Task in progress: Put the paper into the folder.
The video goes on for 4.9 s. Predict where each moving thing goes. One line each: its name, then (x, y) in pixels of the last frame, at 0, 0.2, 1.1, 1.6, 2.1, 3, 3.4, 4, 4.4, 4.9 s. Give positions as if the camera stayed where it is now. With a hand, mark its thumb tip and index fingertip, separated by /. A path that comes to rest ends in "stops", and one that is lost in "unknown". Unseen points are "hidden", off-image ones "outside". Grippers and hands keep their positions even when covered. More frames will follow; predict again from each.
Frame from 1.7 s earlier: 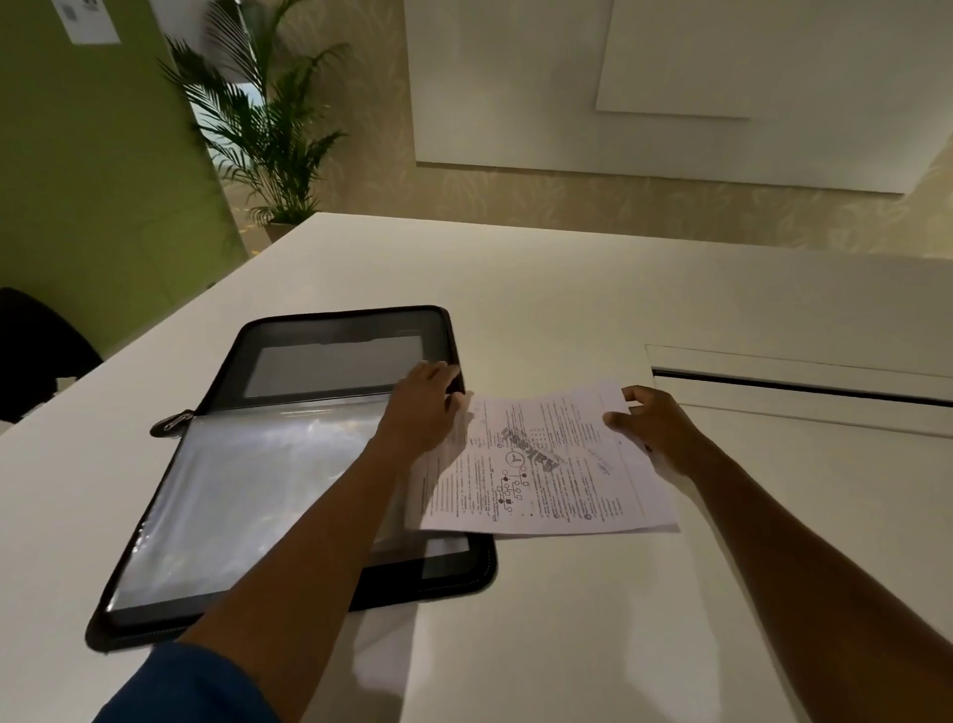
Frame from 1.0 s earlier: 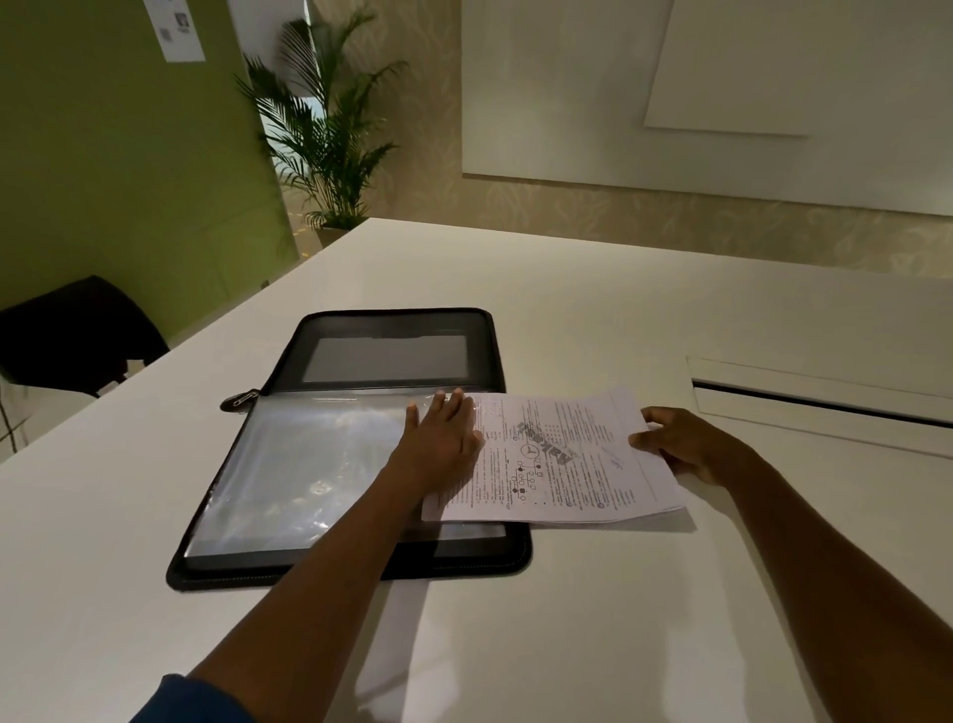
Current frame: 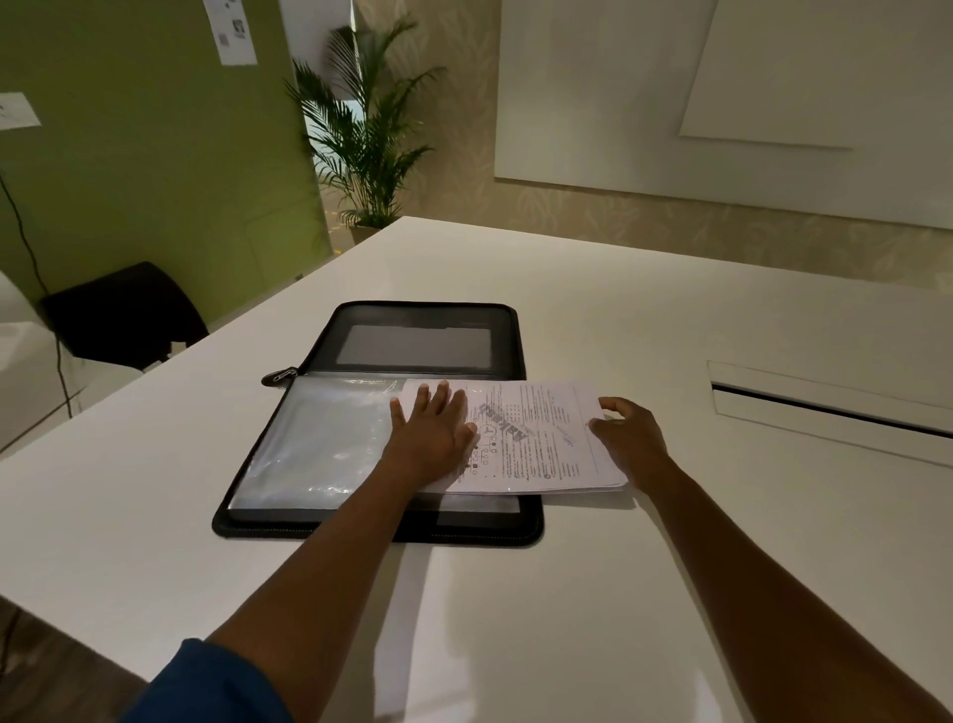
printed paper sheets: (506, 437) (478, 437) (428, 435) (409, 435) (397, 436) (397, 438) (388, 438) stops
maroon and black zip folder: (399, 408) (399, 408) (399, 408) (399, 408) (399, 408) (399, 408) (399, 408) (399, 408) (392, 411) (376, 405)
left hand: (471, 424)/(459, 391) (472, 428)/(460, 395) (435, 424)/(423, 390) (430, 424)/(421, 389) (422, 425)/(412, 390) (388, 404)/(386, 372) (352, 384)/(354, 361) (330, 352)/(319, 339) (322, 355)/(308, 356) (296, 363)/(288, 362)
right hand: (591, 421)/(590, 405) (567, 417)/(571, 398) (528, 417)/(530, 405) (509, 421)/(513, 409) (507, 413)/(505, 420) (498, 414)/(509, 414) (461, 436)/(492, 425) (464, 435)/(496, 423) (463, 436)/(496, 424) (470, 427)/(504, 412)

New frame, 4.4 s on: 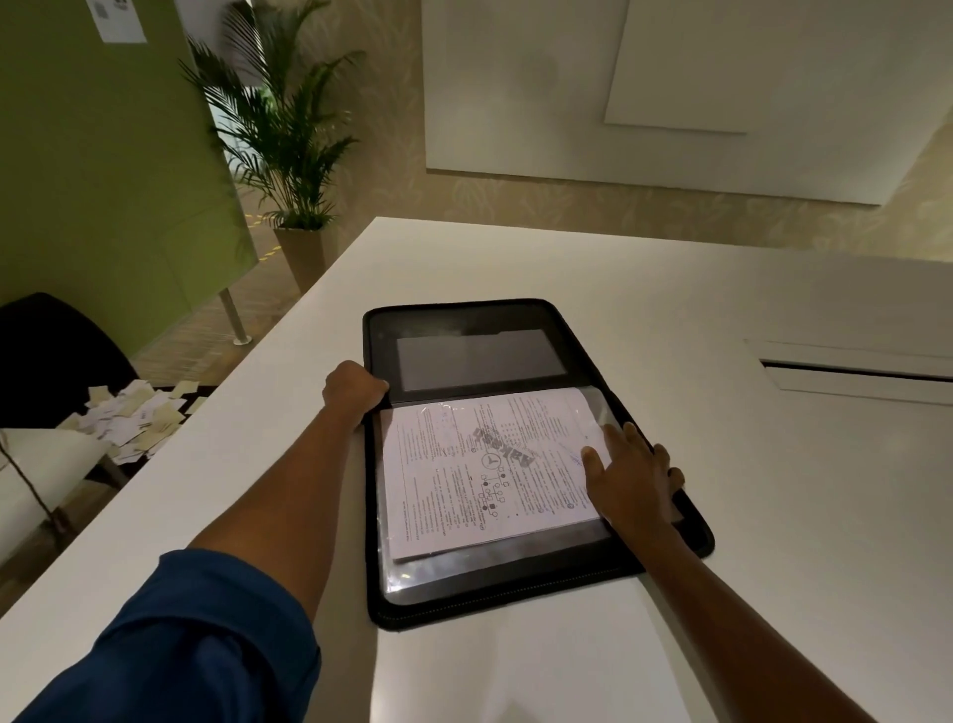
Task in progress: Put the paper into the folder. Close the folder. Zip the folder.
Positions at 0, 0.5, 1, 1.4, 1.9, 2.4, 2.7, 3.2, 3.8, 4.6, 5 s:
printed paper sheets: (494, 470) (499, 473) (509, 448) (538, 448) (585, 453) (641, 510) (655, 531) hidden hidden hidden hidden
maroon and black zip folder: (499, 438) (484, 434) (474, 415) (496, 409) (566, 424) (624, 431) (626, 438) (611, 439) (596, 439) (615, 443) (616, 447)
left hand: (386, 387)/(368, 389) (366, 400)/(349, 400) (358, 421)/(332, 419) (404, 431)/(394, 418) (490, 462)/(493, 425) (564, 508)/(578, 407) (579, 538)/(571, 422) (544, 463)/(510, 446) (550, 478)/(512, 463) (496, 550)/(498, 511) (492, 554)/(505, 534)
right hand: (586, 452)/(608, 433) (591, 443)/(613, 420) (588, 448)/(608, 428) (604, 445)/(625, 417) (652, 436)/(647, 428) (757, 423)/(689, 440) (706, 442)/(687, 441) (697, 457)/(689, 454) (682, 452)/(691, 454) (611, 522)/(608, 504) (505, 593)/(524, 571)

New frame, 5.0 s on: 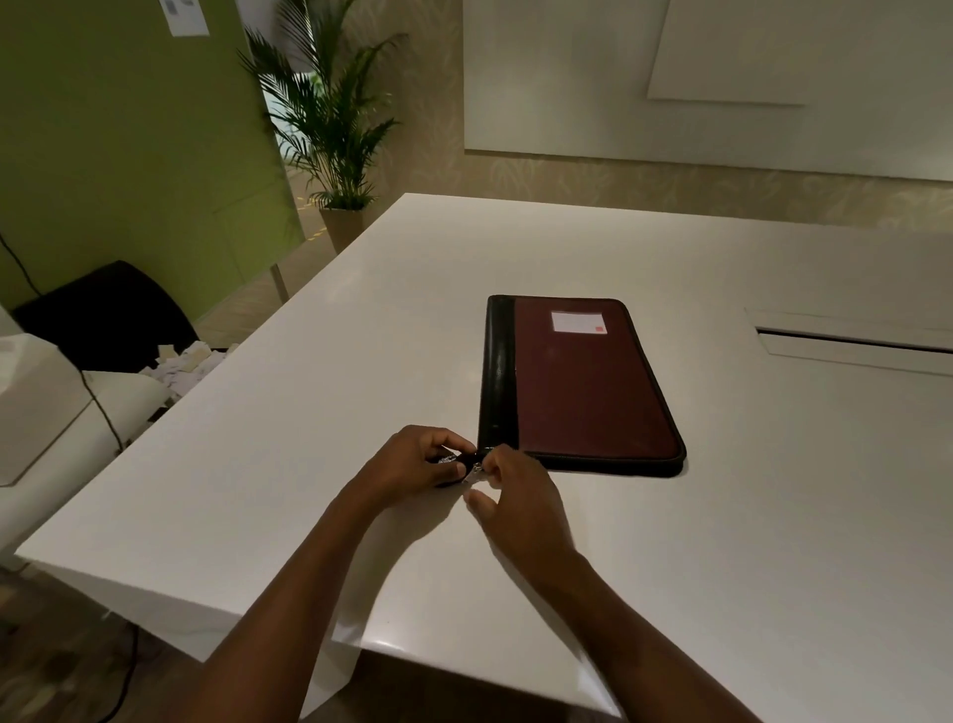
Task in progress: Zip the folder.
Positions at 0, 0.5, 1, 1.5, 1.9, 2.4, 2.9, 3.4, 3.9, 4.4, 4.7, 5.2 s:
maroon and black zip folder: (573, 382) (572, 380) (570, 378) (571, 380) (578, 381) (593, 381) (593, 383) (591, 383) (590, 383) (576, 384) (573, 384) (568, 389)
left hand: (460, 466)/(473, 451) (473, 463)/(476, 455) (469, 464)/(473, 462) (467, 460)/(472, 456) (472, 460)/(469, 458) (531, 430)/(524, 404) (652, 455)/(643, 440) (654, 452)/(651, 431) (661, 445)/(639, 447) (635, 377)/(612, 351) stops
right hand: (465, 492)/(482, 476) (488, 467)/(484, 476) (502, 464)/(509, 480) (577, 464)/(583, 481) (633, 466)/(642, 485) (686, 466)/(693, 482) (692, 462)/(700, 474) (702, 442)/(711, 453) (687, 401)/(695, 414) (681, 400)/(684, 409) (676, 386)/(679, 396) (658, 349)/(658, 355)

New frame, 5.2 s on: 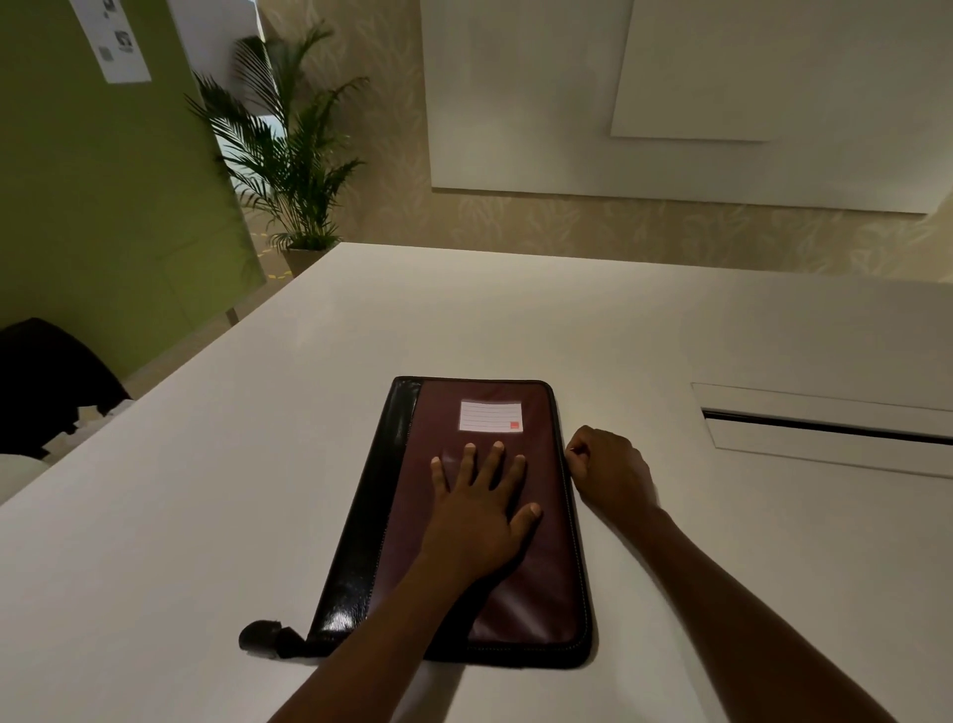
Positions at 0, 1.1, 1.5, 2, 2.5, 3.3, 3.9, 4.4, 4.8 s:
maroon and black zip folder: (463, 510) (471, 496) (479, 490) stops
left hand: (533, 501)/(515, 450) (519, 446)/(501, 411) (480, 396)/(456, 369) (455, 385)/(415, 372) (448, 388)/(408, 372) stops
right hand: (576, 453)/(576, 460) (564, 390)/(556, 395) (547, 377)/(550, 389) (549, 374)/(547, 371) (528, 377)/(545, 372) (521, 363)/(516, 358) (560, 380)/(558, 374) (533, 364)/(528, 360) (524, 362)/(521, 353)

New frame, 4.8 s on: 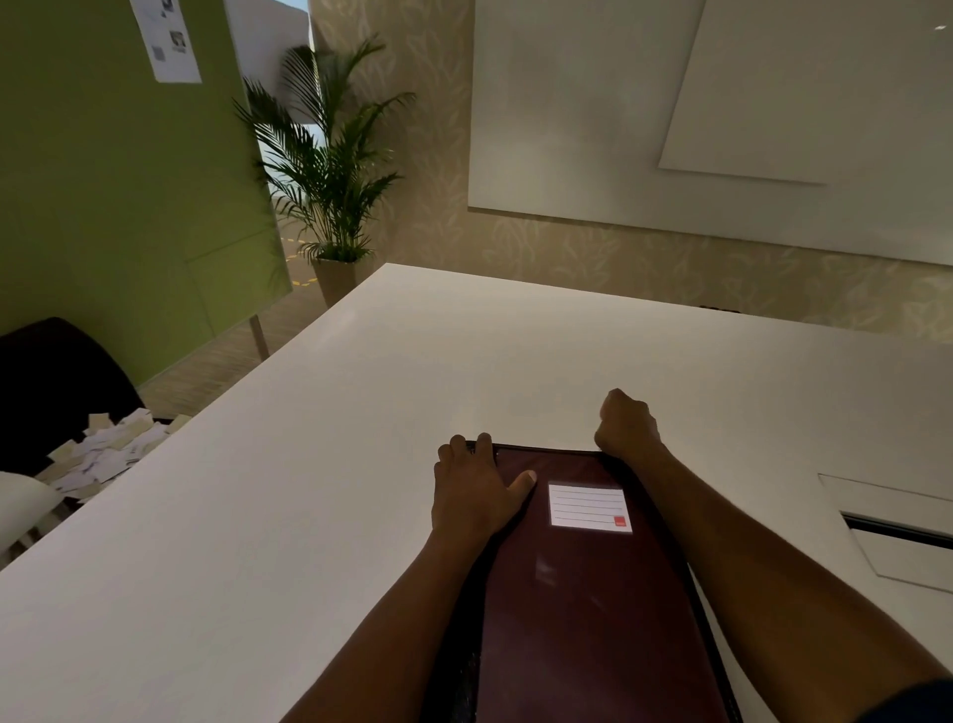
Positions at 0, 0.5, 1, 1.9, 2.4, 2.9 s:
maroon and black zip folder: (573, 593) (575, 592) (574, 597) (561, 591) (564, 598) (567, 636)
left hand: (531, 469)/(487, 440) (533, 469)/(488, 439) (524, 469)/(505, 439) (526, 474)/(489, 442) (511, 474)/(490, 436) (538, 530)/(509, 476)
right hand: (616, 432)/(612, 421) (606, 433)/(603, 426) (622, 450)/(629, 451) (506, 430)/(509, 423) (512, 443)/(509, 441) (567, 514)/(576, 478)

